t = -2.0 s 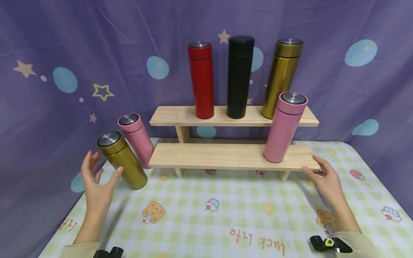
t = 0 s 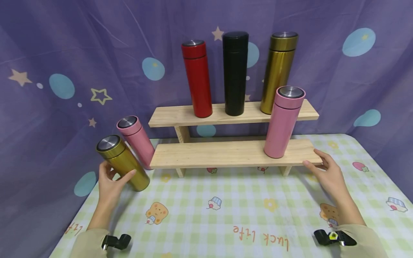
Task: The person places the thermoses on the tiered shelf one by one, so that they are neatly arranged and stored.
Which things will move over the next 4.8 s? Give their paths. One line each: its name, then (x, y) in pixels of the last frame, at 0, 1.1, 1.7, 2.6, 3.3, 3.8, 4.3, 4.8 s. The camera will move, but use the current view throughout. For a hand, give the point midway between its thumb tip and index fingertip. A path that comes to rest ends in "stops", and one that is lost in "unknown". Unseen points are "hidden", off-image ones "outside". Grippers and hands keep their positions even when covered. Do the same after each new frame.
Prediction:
small gold thermos: (124, 163) (119, 159) (128, 155) (157, 139) (173, 128) (188, 127) (207, 128) (219, 134)
left hand: (120, 164) (116, 160) (126, 157) (153, 141) (171, 130) (184, 128) (203, 130) (214, 136)

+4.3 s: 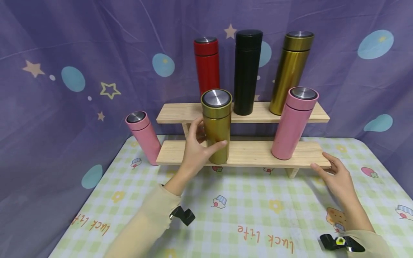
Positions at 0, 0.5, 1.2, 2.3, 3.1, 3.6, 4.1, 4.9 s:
small gold thermos: (217, 127) (229, 133) (236, 132) (250, 125) stops
left hand: (212, 128) (223, 135) (230, 135) (244, 125) (244, 123) (241, 127) (222, 136) (189, 146)

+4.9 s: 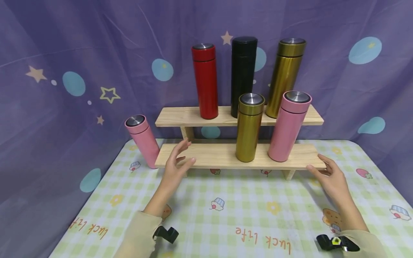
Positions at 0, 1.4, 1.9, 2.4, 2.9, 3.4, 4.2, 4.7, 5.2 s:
small pink thermos: (144, 141) (144, 141) (144, 141) (143, 141) (144, 141) (143, 141) (132, 138) (129, 136) (134, 133)
left hand: (187, 148) (136, 156) (140, 152) (141, 144) (142, 143) (142, 142) (131, 141) (128, 138) (133, 136)

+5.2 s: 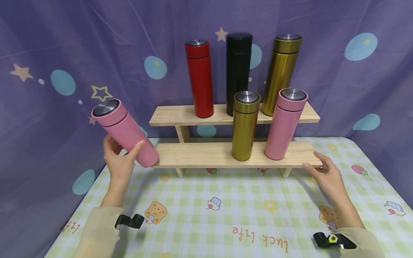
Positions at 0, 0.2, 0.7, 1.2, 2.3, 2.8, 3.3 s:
small pink thermos: (126, 133) (130, 133) (139, 133) (150, 133) (177, 127) (189, 125) (200, 126)
left hand: (126, 136) (130, 136) (139, 137) (148, 136) (174, 128) (185, 125) (196, 127)

